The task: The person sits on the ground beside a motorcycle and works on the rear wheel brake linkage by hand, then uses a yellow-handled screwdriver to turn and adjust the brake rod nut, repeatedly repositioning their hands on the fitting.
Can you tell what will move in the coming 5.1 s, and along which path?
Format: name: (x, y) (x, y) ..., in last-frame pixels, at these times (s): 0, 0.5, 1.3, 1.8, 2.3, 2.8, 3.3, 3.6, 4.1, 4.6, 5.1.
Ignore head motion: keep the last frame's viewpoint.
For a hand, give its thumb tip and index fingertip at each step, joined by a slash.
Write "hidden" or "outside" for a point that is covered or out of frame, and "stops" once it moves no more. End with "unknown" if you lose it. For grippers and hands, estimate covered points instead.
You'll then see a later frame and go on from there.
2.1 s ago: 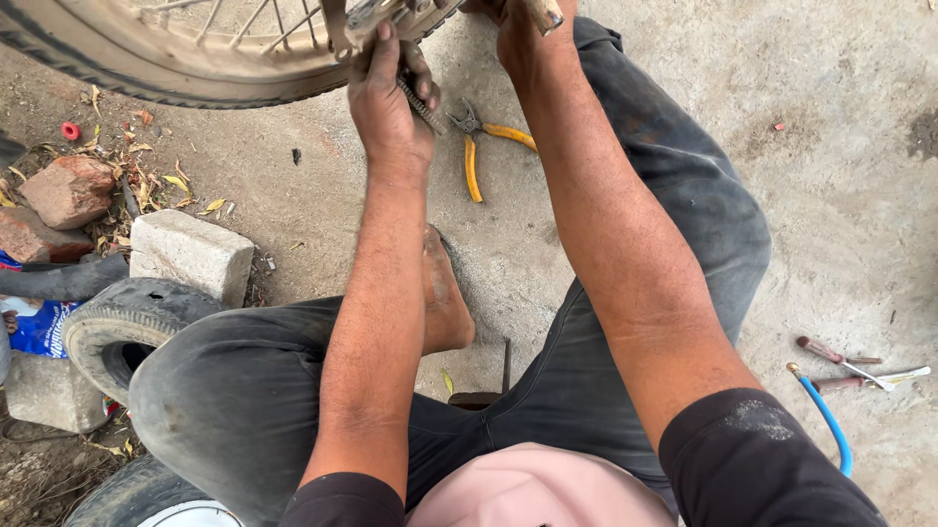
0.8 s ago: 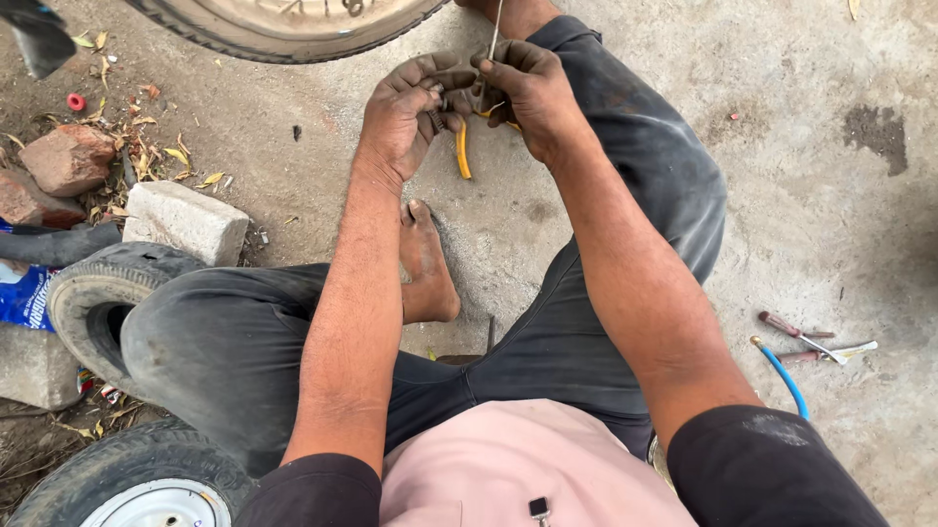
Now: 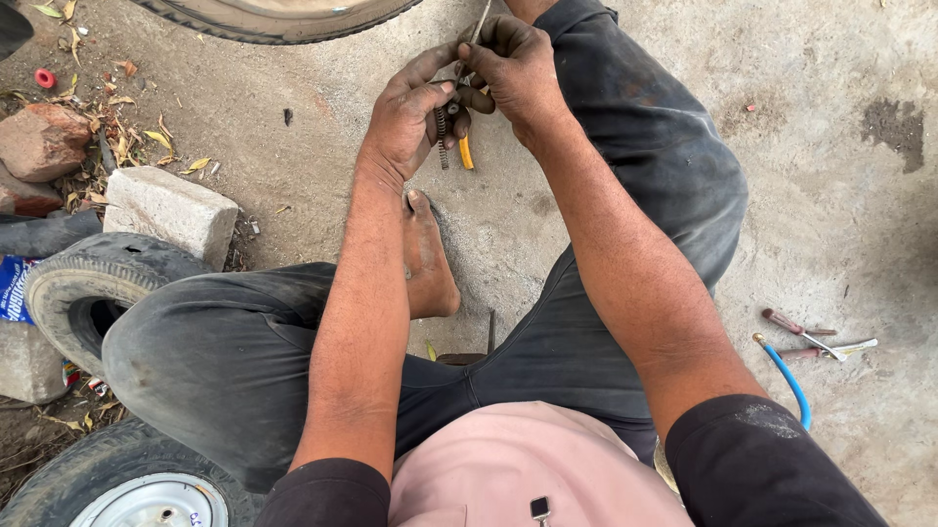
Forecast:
metal coil spring: (443, 135) (438, 112) (435, 145) (444, 108) hidden hidden hidden (452, 97) (464, 66) (471, 30) (466, 7)
thin metal brake rod: (481, 25) (464, 10) outside (466, 30) (476, 24) (478, 22) (482, 3) outside outside (476, 12) (464, 10)
left hand: (447, 90)/(460, 48) (429, 94)/(444, 55) (420, 99)/(428, 90) (384, 40)/(452, 68) (437, 44)/(448, 31) (423, 22)/(459, 70) (444, 70)/(446, 88) (464, 74)/(463, 87) (472, 19)/(488, 27) (458, 66)/(458, 84) (433, 59)/(441, 68)
right hand: (463, 45)/(464, 48) (470, 41)/(475, 52) (436, 5)/outside (448, 53)/(448, 53) (453, 55)/(462, 62) (448, 64)/(459, 61) (455, 50)/(463, 52) outside/(469, 24) (479, 4)/(471, 23) outside (443, 38)/(445, 44)

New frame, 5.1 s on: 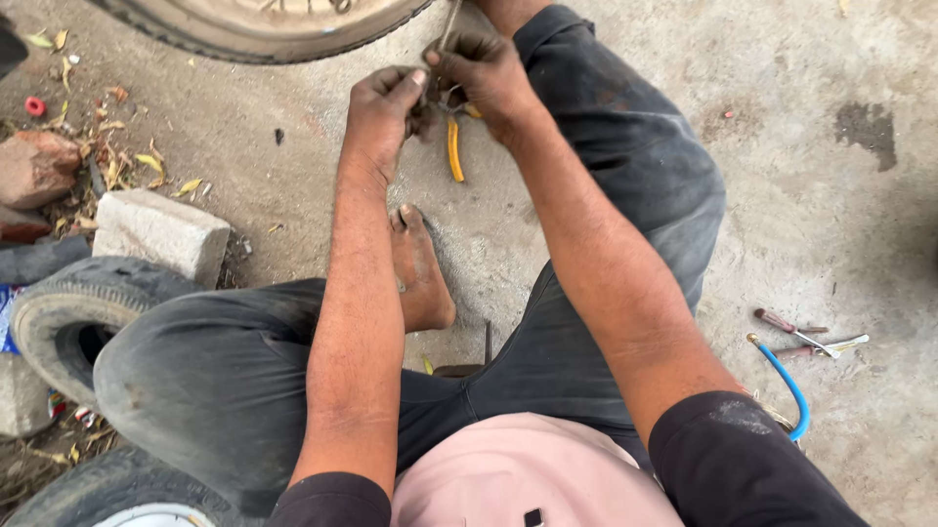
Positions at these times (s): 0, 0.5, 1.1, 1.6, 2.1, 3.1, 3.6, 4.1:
metal coil spring: (450, 26) (439, 30) (438, 29) (434, 25) (433, 27) (431, 32) (433, 32) (444, 23)
thin metal brake rod: (448, 29) (431, 48) (433, 44) (431, 36) (428, 50) (422, 55) (424, 54) (440, 36)
left hand: (420, 77)/(428, 85) (411, 91)/(414, 82) (415, 85)/(411, 71) (420, 69)/(424, 73) (426, 71)/(429, 78) (410, 84)/(410, 78) (409, 90)/(411, 86) (423, 94)/(428, 87)
right hand: (429, 57)/(432, 63) (420, 51)/(430, 62) (421, 51)/(433, 65) (419, 57)/(429, 77) (428, 37)/(435, 46) (418, 48)/(426, 54) (419, 50)/(429, 58) (427, 61)/(442, 66)

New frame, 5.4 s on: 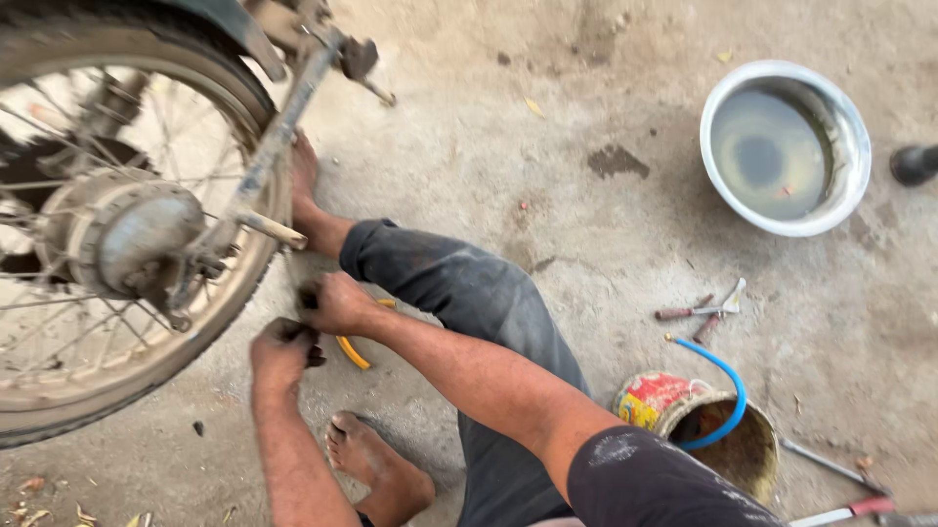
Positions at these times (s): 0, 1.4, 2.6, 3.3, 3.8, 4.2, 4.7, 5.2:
metal brake lever arm: (164, 305) hidden (175, 288) (178, 298) (179, 312) (193, 292) (171, 327) (200, 309)
left hand: (313, 324)/(314, 326) (309, 329)/(318, 324) (269, 301)/(242, 304) (247, 290)/(220, 290) (213, 312)/(199, 316) (238, 286)/(194, 299) (187, 319)/(193, 335) (258, 294)/(229, 302)

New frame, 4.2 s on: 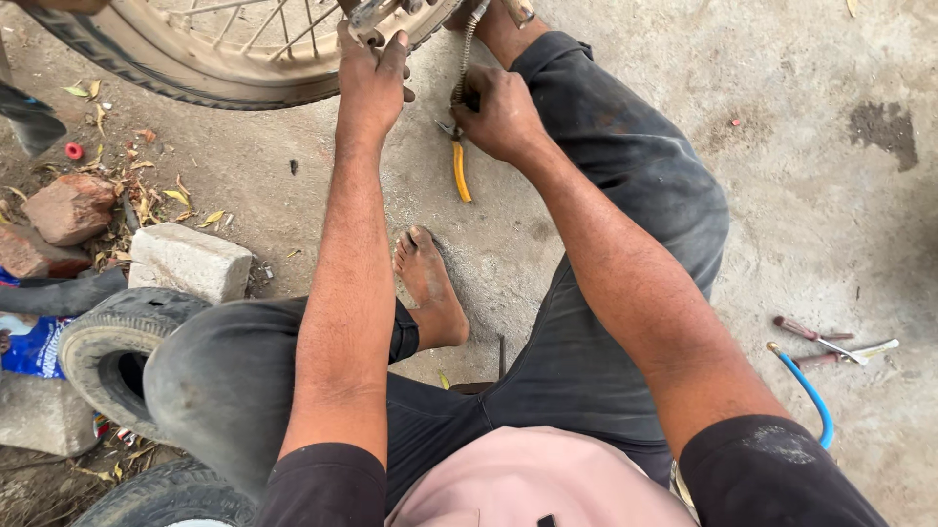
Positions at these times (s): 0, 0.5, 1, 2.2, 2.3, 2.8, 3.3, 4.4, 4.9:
metal coil spring: (467, 53) (463, 61) (459, 57) (451, 60) (450, 59) (451, 59) (435, 52) hidden hidden
thin metal brake rod: (466, 59) (461, 65) (458, 65) (449, 66) (448, 65) (450, 68) (433, 58) hidden hidden
metal brake lever arm: (352, 12) (322, 40) (354, 36) (355, 20) (355, 20) (355, 20) (355, 20) hidden hidden
left hand: (394, 33)/(341, 23) (335, 42)/(332, 64) (409, 56)/(376, 48) (452, 133)/(458, 136) (447, 130)/(448, 138) (438, 131)/(441, 138) (427, 115)/(423, 118) (456, 23)/(446, 38) unknown
right hand: (458, 109)/(469, 103) (456, 109)/(471, 107) (453, 113)/(467, 108) (443, 106)/(462, 101) (441, 106)/(458, 102) (440, 107)/(457, 102) (432, 105)/(447, 93) outside outside

